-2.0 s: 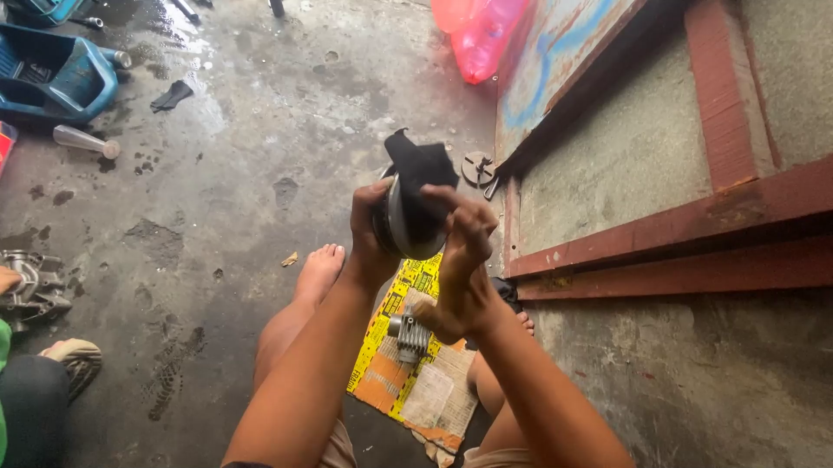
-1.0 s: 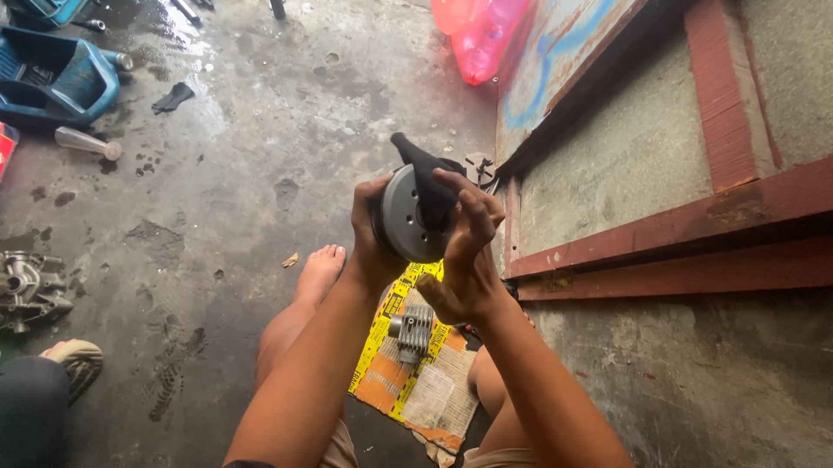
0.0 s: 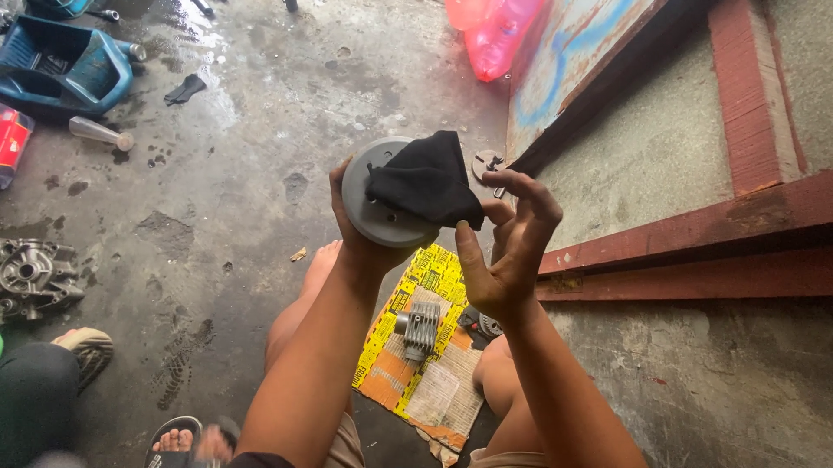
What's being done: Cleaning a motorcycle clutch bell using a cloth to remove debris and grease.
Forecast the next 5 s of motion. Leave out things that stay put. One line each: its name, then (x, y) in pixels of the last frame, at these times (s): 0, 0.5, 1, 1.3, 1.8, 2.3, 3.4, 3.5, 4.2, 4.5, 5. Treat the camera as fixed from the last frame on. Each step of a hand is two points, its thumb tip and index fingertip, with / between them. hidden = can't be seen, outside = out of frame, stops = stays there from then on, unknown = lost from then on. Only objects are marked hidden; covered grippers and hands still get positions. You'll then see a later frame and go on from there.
round grey metal clutch assembly: (389, 192) (414, 203) (404, 198) (411, 202) (412, 200) (409, 210) (416, 201) (415, 201) (412, 199) (414, 196) (417, 210)
black cloth: (429, 179) (430, 195) (424, 202) (429, 199) (437, 198) (481, 194) (448, 196) (447, 194) (448, 195) (447, 196) (469, 194)
left hand: (438, 217)/(381, 158) (428, 227)/(396, 163) (361, 164)/(433, 159) (385, 155)/(419, 181) (396, 182)/(421, 143) (409, 207)/(390, 172) (406, 185)/(429, 142) (401, 182)/(431, 143) (382, 172)/(432, 140) (414, 187)/(423, 134) (383, 178)/(436, 152)
right hand: (461, 223)/(523, 178) (432, 234)/(440, 223) (460, 220)/(453, 211) (427, 234)/(425, 209) (430, 212)/(415, 195) (497, 188)/(477, 186) (444, 213)/(459, 181) (446, 212)/(460, 179) (433, 230)/(457, 194) (437, 231)/(453, 191) (484, 198)/(505, 172)

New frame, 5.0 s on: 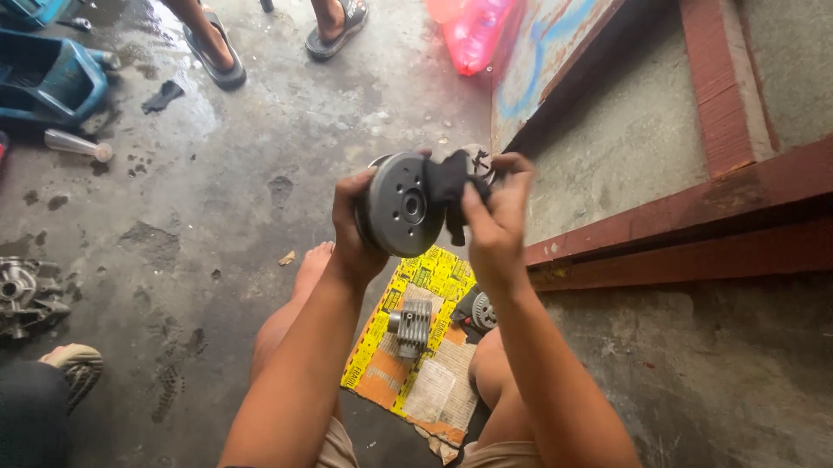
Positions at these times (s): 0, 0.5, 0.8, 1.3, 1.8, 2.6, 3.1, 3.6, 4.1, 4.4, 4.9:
round grey metal clutch assembly: (401, 204) (390, 191) (394, 195) (404, 203) (404, 205) (414, 216) (411, 213) (398, 179) (441, 195) (476, 198) (551, 193)
black cloth: (452, 186) (424, 185) (424, 184) (466, 178) (438, 169) (474, 170) (447, 185) (419, 171) (462, 194) (495, 197) (546, 202)
left hand: (365, 174)/(417, 145) (344, 160)/(395, 141) (371, 172)/(402, 139) (362, 168)/(417, 149) (367, 172)/(408, 173) (380, 178)/(417, 187) (377, 179)/(409, 176) (356, 150)/(385, 154) (414, 161)/(424, 162) (445, 181)/(454, 166) (456, 313)/(452, 286)
right hand: (467, 189)/(486, 161) (416, 219)/(438, 178) (420, 216)/(434, 179) (475, 187)/(501, 156) (423, 212)/(454, 169) (473, 186)/(499, 160) (437, 201)/(461, 162) (400, 234)/(420, 177) (433, 217)/(460, 171) (500, 194)/(514, 169) (587, 191)/(607, 175)

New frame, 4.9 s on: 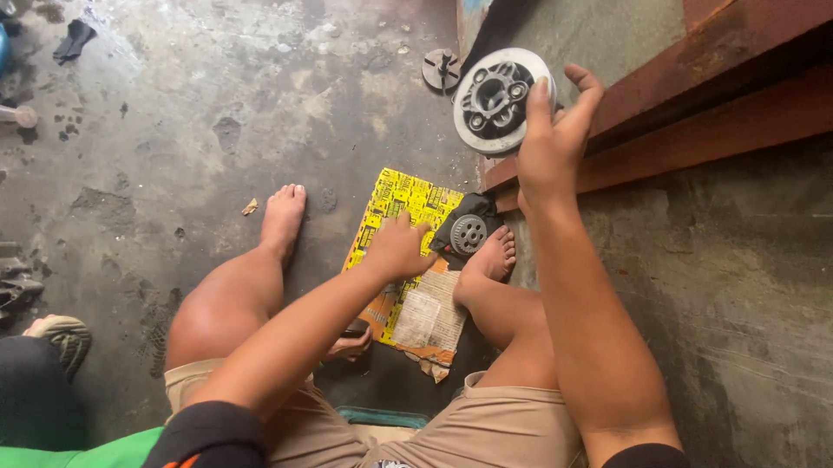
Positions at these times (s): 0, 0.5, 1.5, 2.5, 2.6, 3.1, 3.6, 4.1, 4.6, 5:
round grey metal clutch assembly: (502, 101) (491, 104) (491, 107) (521, 102) (520, 108) (462, 106) (362, 118) (350, 139) (354, 133) (366, 131)
black cloth: (491, 112) (550, 109) (553, 103) (578, 94) (577, 94) (496, 76) (395, 103) (441, 98) (429, 108) (399, 112)
finned metal engine cylinder: (382, 260) (386, 253) (362, 281) (352, 281) (352, 281) hidden hidden hidden hidden hidden
left hand: (433, 255)/(425, 227) (392, 273)/(374, 235) (347, 299)/(323, 272) (456, 275)/(448, 256) (457, 246)/(450, 236) (432, 73)/(473, 88) (311, 83)/(360, 85) (289, 79)/(376, 92) (264, 93)/(366, 70) (338, 106)/(381, 103)
right hand: (542, 91)/(565, 66) (530, 95)/(564, 60) (527, 95)/(577, 52) (550, 95)/(608, 52) (547, 99)/(604, 55) (446, 120)/(500, 59) (388, 151)/(423, 87) (487, 91)/(515, 45) (440, 123)/(478, 74) (395, 145)/(413, 100)

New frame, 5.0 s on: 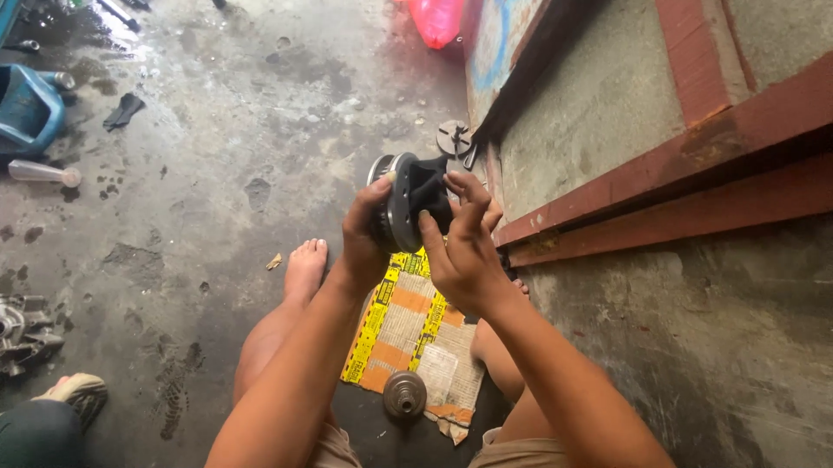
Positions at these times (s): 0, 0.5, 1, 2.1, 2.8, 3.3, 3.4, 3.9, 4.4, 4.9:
round grey metal clutch assembly: (400, 203) (395, 206) (394, 198) (370, 219) (382, 217) (386, 213) (388, 215) (391, 214) (378, 210) (388, 207)
black cloth: (431, 190) (449, 171) (426, 192) (478, 172) (404, 188) (419, 185) (408, 183) (420, 184) (391, 184) (420, 176)
left hand: (376, 183)/(413, 178) (346, 168)/(402, 169) (342, 167)/(389, 167) (316, 174)/(424, 171) (341, 176)/(394, 178) (355, 177)/(401, 175) (351, 183)/(394, 181) (351, 182)/(399, 171) (349, 176)/(383, 172) (357, 163)/(394, 172)
right hand: (426, 217)/(444, 181) (478, 169)/(494, 142) (432, 214)/(437, 184) (499, 185)/(535, 140) (396, 240)/(417, 177) (407, 223)/(434, 156) (396, 240)/(423, 172) (409, 214)/(433, 153) (388, 235)/(406, 168) (422, 206)/(440, 137)

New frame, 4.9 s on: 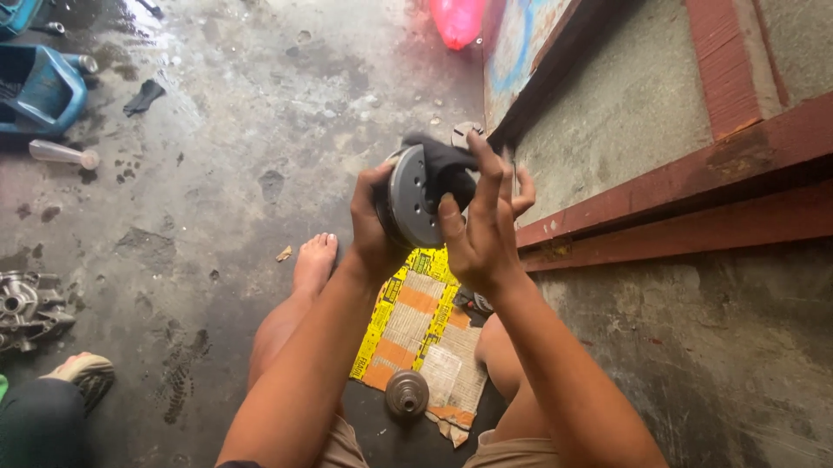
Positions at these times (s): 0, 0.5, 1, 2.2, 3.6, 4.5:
round grey metal clutch assembly: (414, 198) (409, 204) (413, 208) (419, 212) (429, 237) (408, 215)
black cloth: (446, 169) (433, 177) (436, 184) (476, 164) (453, 188) (415, 201)
left hand: (386, 152)/(422, 163) (378, 165)/(415, 175) (391, 165)/(426, 170) (373, 158)/(416, 184) (417, 190)/(456, 195) (360, 177)/(406, 164)
right hand: (446, 199)/(470, 132) (428, 216)/(449, 146) (421, 221)/(450, 143) (503, 176)/(540, 118) (458, 224)/(469, 159) (478, 206)/(455, 185)

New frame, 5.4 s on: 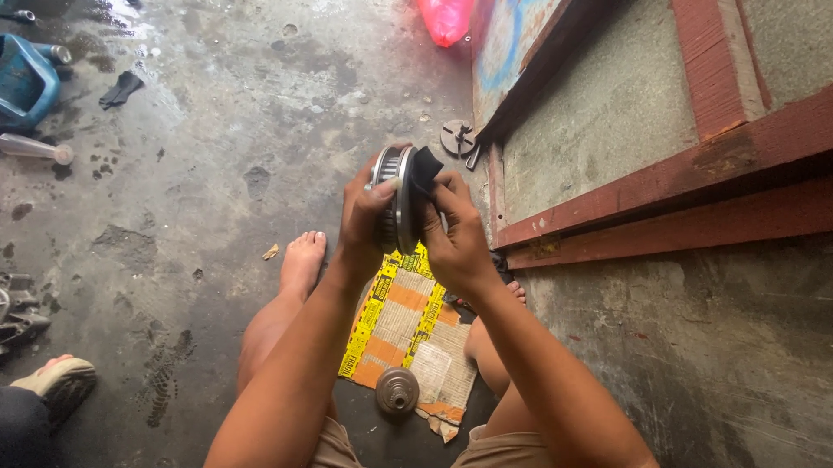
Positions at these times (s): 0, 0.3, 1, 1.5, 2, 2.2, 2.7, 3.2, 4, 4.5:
round grey metal clutch assembly: (397, 199) (397, 205) (390, 205) (385, 187) (355, 179) (356, 183) (381, 182) (395, 210) (418, 229) (426, 176)
black cloth: (424, 179) (484, 157) (465, 170) (448, 161) (404, 181) (456, 181) (441, 171) (411, 161) (439, 174) (466, 173)
left hand: (391, 187)/(409, 143) (341, 175)/(409, 149) (335, 168)/(405, 150) (379, 190)/(357, 156) (293, 155)/(352, 144) (306, 152)/(389, 126) (419, 211)/(352, 165) (417, 200)/(407, 170) (427, 231)/(443, 201) (371, 163)/(432, 188)
right hand: (423, 196)/(395, 193) (505, 157)/(471, 142) (472, 190)/(445, 189) (434, 197)/(416, 191) (399, 222)/(389, 226) (493, 184)/(450, 191) (422, 214)/(411, 216) (432, 208)/(395, 192) (462, 189)/(433, 189) (444, 189)/(467, 186)

